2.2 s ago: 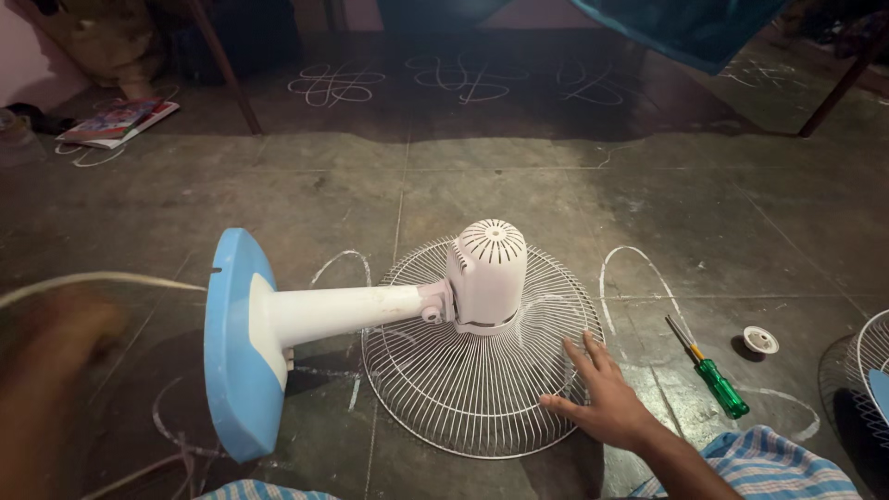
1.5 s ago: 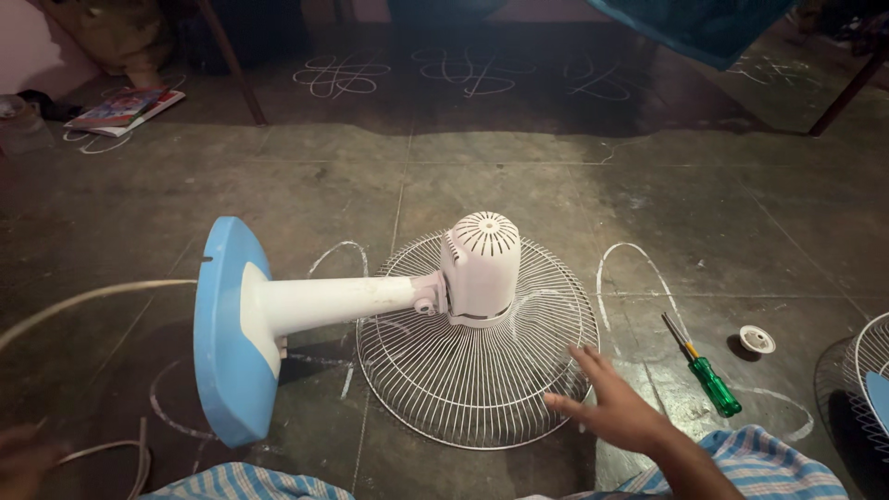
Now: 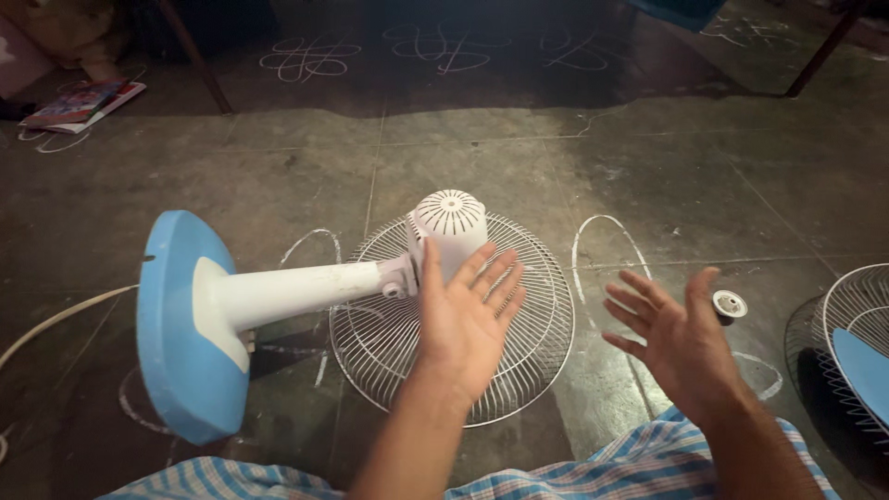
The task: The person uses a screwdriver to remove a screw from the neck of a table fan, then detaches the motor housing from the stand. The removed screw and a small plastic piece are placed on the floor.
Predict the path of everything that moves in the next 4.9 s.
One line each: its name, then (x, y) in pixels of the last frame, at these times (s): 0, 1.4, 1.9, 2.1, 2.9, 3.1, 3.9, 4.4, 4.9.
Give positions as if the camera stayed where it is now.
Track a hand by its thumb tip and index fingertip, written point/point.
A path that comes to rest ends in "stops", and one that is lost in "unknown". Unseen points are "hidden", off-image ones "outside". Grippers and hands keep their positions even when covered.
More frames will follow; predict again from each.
green-handled screwdriver: hidden (695, 340) (670, 339) (652, 340) (487, 380) (451, 367) (428, 352) (428, 352) (418, 347)
left hand: (425, 246)/(494, 245) (694, 327)/(699, 357) (687, 355)/(683, 375) (667, 354)/(670, 370) (359, 317)/(351, 291) (349, 308)/(345, 245) (349, 289)/(377, 254) stops
right hand: (714, 270)/(621, 280) (742, 323)/(723, 368) (683, 380)/(691, 372) (663, 378)/(666, 357) (491, 396)/(475, 394) (452, 384)/(446, 372) (424, 355)/(420, 362) (428, 351)/(417, 363) (429, 346)/(409, 358)

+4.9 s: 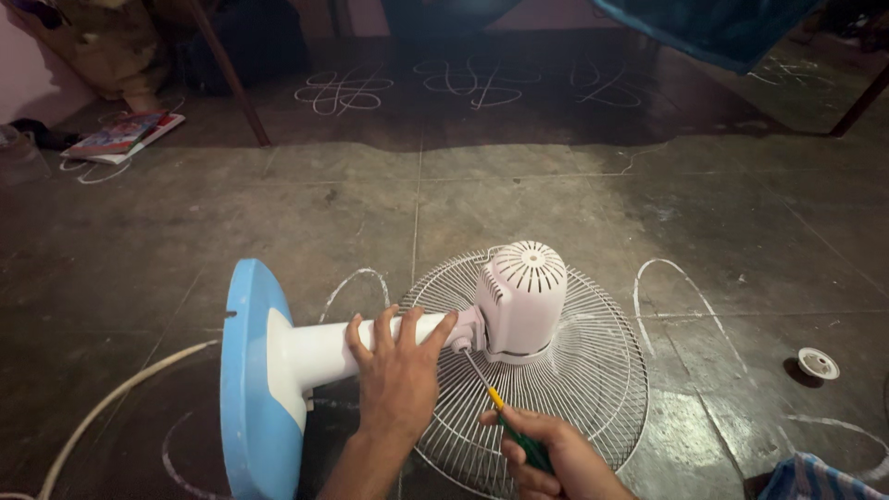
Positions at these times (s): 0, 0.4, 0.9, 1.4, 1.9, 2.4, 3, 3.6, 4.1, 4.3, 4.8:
left hand: (423, 353)/(452, 313) (457, 354)/(453, 316) (461, 351)/(454, 318) (460, 353)/(453, 319) (456, 352)/(451, 318) (438, 356)/(432, 307) (425, 388)/(382, 308) stops
right hand: (511, 412)/(487, 424) (489, 427)/(495, 420) (517, 414)/(488, 419) (485, 422)/(480, 408) (517, 413)/(494, 414) (525, 403)/(506, 427) (499, 428)/(505, 401) (497, 425)/(496, 416) (500, 417)/(494, 410) stops

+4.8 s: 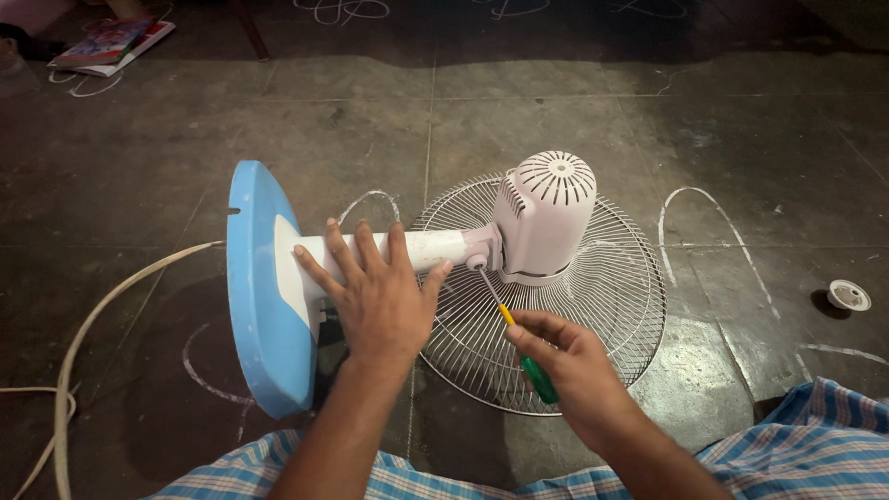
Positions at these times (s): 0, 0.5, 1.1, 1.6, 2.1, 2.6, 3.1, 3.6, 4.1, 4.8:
left hand: (449, 269)/(389, 226) (453, 276)/(391, 229) (440, 284)/(391, 229) (437, 287)/(391, 229) stops
right hand: (514, 333)/(505, 323) (531, 319)/(499, 327) (515, 331)/(510, 318) (502, 339)/(502, 318) (534, 312)/(496, 321) (506, 335)/(503, 319) (539, 320)/(502, 331) (515, 327)/(505, 333) (540, 318)/(495, 335) (521, 331)/(501, 339)

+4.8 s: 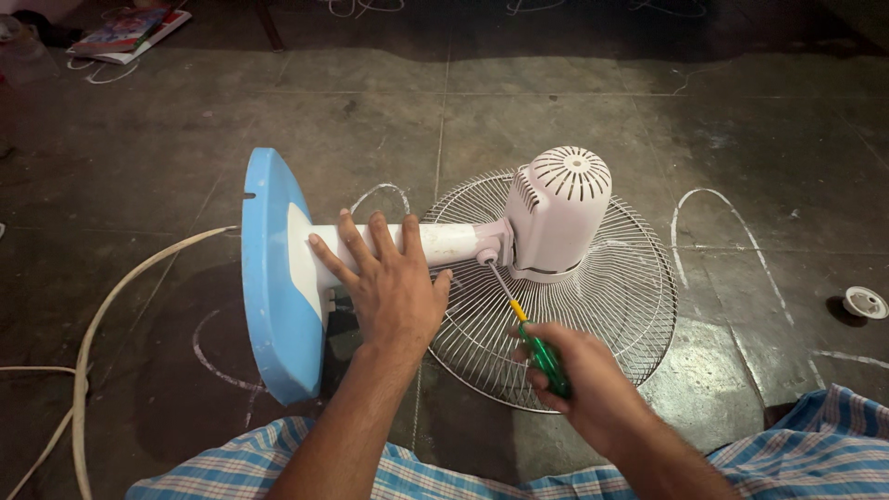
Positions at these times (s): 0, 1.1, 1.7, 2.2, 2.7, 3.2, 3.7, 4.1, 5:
right hand: (534, 328)/(513, 335) (538, 312)/(512, 330) (516, 340)/(521, 312) (544, 313)/(513, 331) (538, 320)/(519, 320) (533, 320)/(517, 320) (533, 333)/(525, 314) (547, 314)/(511, 332) (548, 311)/(510, 323)

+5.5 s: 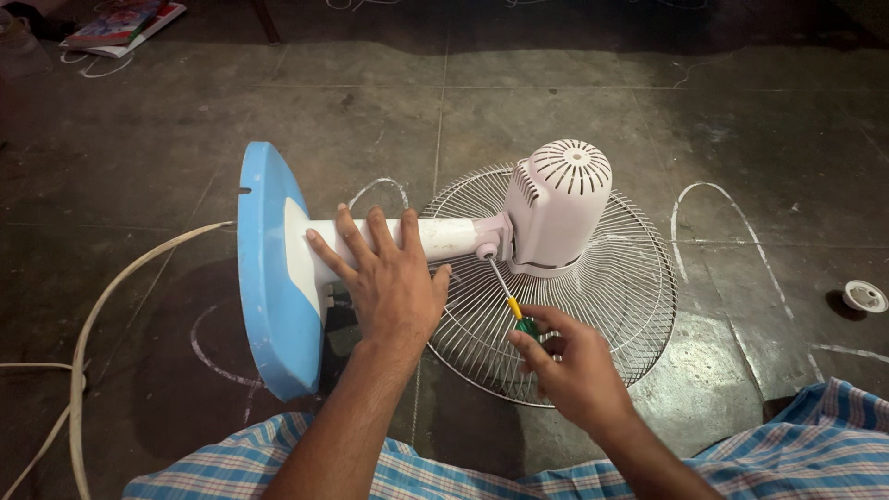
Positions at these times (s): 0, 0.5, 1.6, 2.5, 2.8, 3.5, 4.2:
right hand: (509, 334)/(518, 311) (546, 311)/(509, 314) (547, 312)/(514, 318) (535, 320)/(509, 339) (517, 338)/(526, 320) (545, 315)/(517, 323) (535, 315)/(512, 339)

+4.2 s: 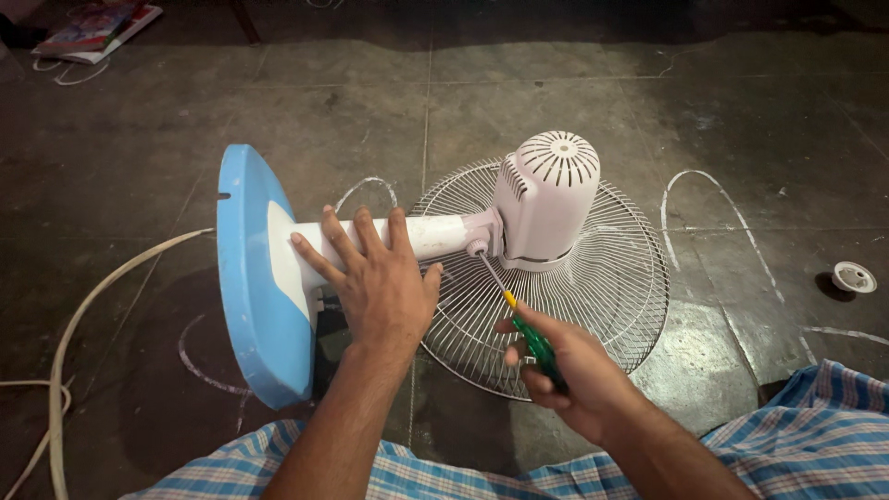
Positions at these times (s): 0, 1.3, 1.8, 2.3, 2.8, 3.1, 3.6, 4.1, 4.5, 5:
green-handled screwdriver: (520, 318) (513, 318) (510, 318) (510, 319) (515, 318) (513, 318) (513, 317) (511, 330) (516, 337) (573, 365)
left hand: (436, 273)/(389, 212) (436, 273)/(388, 213) (435, 273)/(387, 212) (435, 273)/(387, 213) (461, 254)/(437, 220) (482, 266)/(467, 240) (490, 268)/(475, 232) (491, 263)/(477, 247) (498, 271)/(479, 251) (497, 271)/(491, 247)
right hand: (527, 307)/(504, 332) (521, 324)/(511, 325) (520, 303)/(488, 339) (505, 329)/(510, 320) (529, 307)/(503, 334) (510, 327)/(502, 321) (508, 318)/(506, 311) (504, 327)/(500, 324) (506, 336)/(499, 339) (555, 357)/(564, 360)

